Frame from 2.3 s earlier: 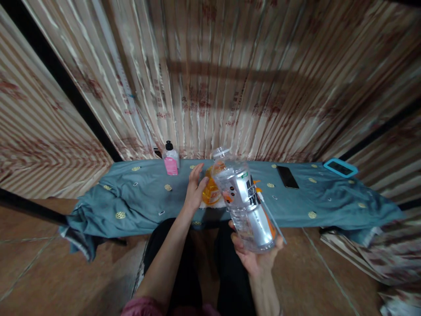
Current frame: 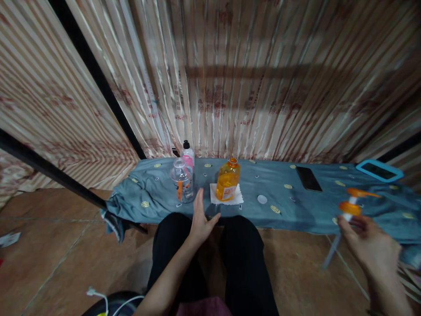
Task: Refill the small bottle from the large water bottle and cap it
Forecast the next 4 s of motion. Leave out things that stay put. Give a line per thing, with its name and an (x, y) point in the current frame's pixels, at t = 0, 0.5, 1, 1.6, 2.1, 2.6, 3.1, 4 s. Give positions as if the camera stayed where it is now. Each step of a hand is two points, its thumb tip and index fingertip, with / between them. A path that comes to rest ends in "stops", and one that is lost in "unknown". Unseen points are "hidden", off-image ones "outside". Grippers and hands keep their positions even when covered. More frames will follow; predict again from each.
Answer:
orange soap bottle: (228, 180) (228, 171) (228, 171) (226, 171) (225, 172) (225, 172) (225, 172) hidden
orange pump cap with tube: (350, 209) (349, 193) (349, 165) (239, 154) (236, 157) stops
left hand: (218, 213)/(203, 190) (236, 186)/(221, 167) (235, 187)/(224, 172) stops

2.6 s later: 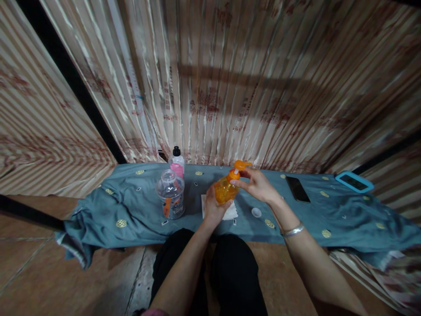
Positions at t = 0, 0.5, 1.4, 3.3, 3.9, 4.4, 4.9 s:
right hand: (227, 179)/(227, 175) (227, 178)/(228, 172) (227, 175)/(230, 169) (223, 176)/(228, 171) (223, 177)/(228, 172) (229, 178)/(232, 171) (224, 201)/(227, 197)

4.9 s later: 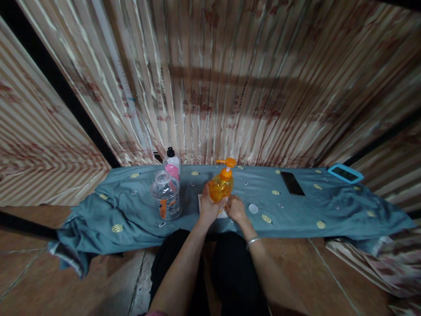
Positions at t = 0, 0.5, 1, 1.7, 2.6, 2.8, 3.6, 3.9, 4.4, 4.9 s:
orange soap bottle: (220, 188) (220, 188) (221, 190) (218, 192) (222, 192) (223, 192) (222, 190) (221, 194) (226, 197) (223, 196)
orange pump cap with tube: (226, 172) (224, 172) (228, 175) (229, 169) (230, 177) (231, 180) (229, 175) (229, 175) (233, 170) (226, 169)
white tissue: (222, 212) (230, 214) (240, 191) (224, 181) (217, 175) (216, 175) (212, 176) (209, 178) (234, 183) (229, 178)
right hand: (221, 200)/(224, 196) (231, 201)/(232, 200) (248, 185)/(241, 179) (217, 177)/(220, 173) (217, 165)/(214, 162) unknown

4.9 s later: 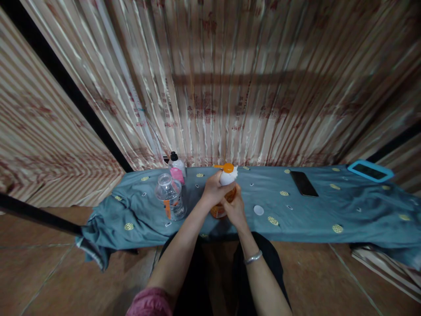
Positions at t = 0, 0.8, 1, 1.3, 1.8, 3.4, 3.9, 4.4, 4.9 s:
orange soap bottle: (225, 197) (224, 193) (224, 194) (229, 192) (225, 195) (217, 192) (204, 188) (201, 186) (213, 188)
orange pump cap with tube: (228, 169) (229, 175) (227, 176) (230, 176) (229, 176) (218, 174) (199, 169) (200, 168) (212, 169)
white tissue: (228, 178) (215, 191) (211, 195) (226, 187) (207, 197) (232, 205) (210, 224) (223, 210) (220, 211)
right hand: (221, 191)/(226, 182) (222, 197)/(227, 182) (223, 196)/(228, 183) (223, 196)/(228, 185) (222, 198)/(230, 184) (222, 200)/(222, 198) (211, 211)/(211, 208) (226, 204)/(230, 199) (214, 206)/(220, 193)

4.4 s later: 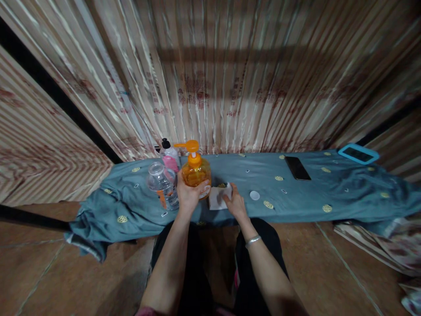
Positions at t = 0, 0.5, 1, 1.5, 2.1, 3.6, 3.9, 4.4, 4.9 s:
orange soap bottle: (196, 175) (209, 176) (221, 177) (228, 163) (236, 151) (240, 156) stops
orange pump cap with tube: (194, 155) (207, 155) (226, 158) (237, 141) (244, 130) (251, 136) stops
left hand: (207, 180)/(190, 169) (219, 183)/(203, 170) (227, 186)/(213, 168) (210, 174)/(203, 167) (212, 177)/(202, 168) (202, 209)/(203, 200) (195, 217)/(196, 211) (194, 228)/(193, 219) (210, 214)/(210, 197)
right hand: (222, 192)/(226, 186) (211, 194)/(216, 181) (212, 188)/(216, 179) (226, 169)/(231, 165) (236, 156)/(241, 152) (238, 161)/(244, 158) (240, 160)/(246, 158) (238, 170)/(243, 166) (223, 194)/(225, 188)

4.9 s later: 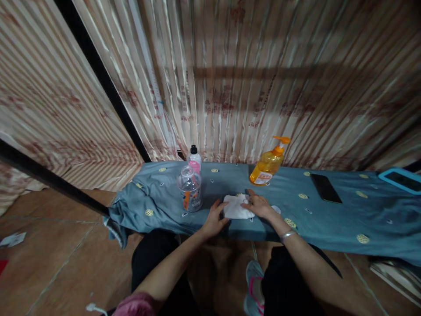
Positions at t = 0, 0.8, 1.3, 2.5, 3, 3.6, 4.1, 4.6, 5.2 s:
white tissue: (237, 206) (227, 198) (225, 200) (227, 202) stops
small pink bottle with black cap: (195, 161) (195, 161) (195, 161) (220, 164) (225, 194) stops
left hand: (227, 220)/(228, 203) (222, 217)/(227, 208) (224, 222)/(226, 212) (226, 219)/(225, 205) (233, 213)/(218, 188) (231, 209)/(221, 191) stops
right hand: (242, 202)/(244, 196) (227, 211)/(226, 201) (226, 216)/(223, 207) (222, 162)/(224, 159) (225, 194)/(229, 189) (227, 181)/(229, 179) (226, 184)/(226, 176) stops

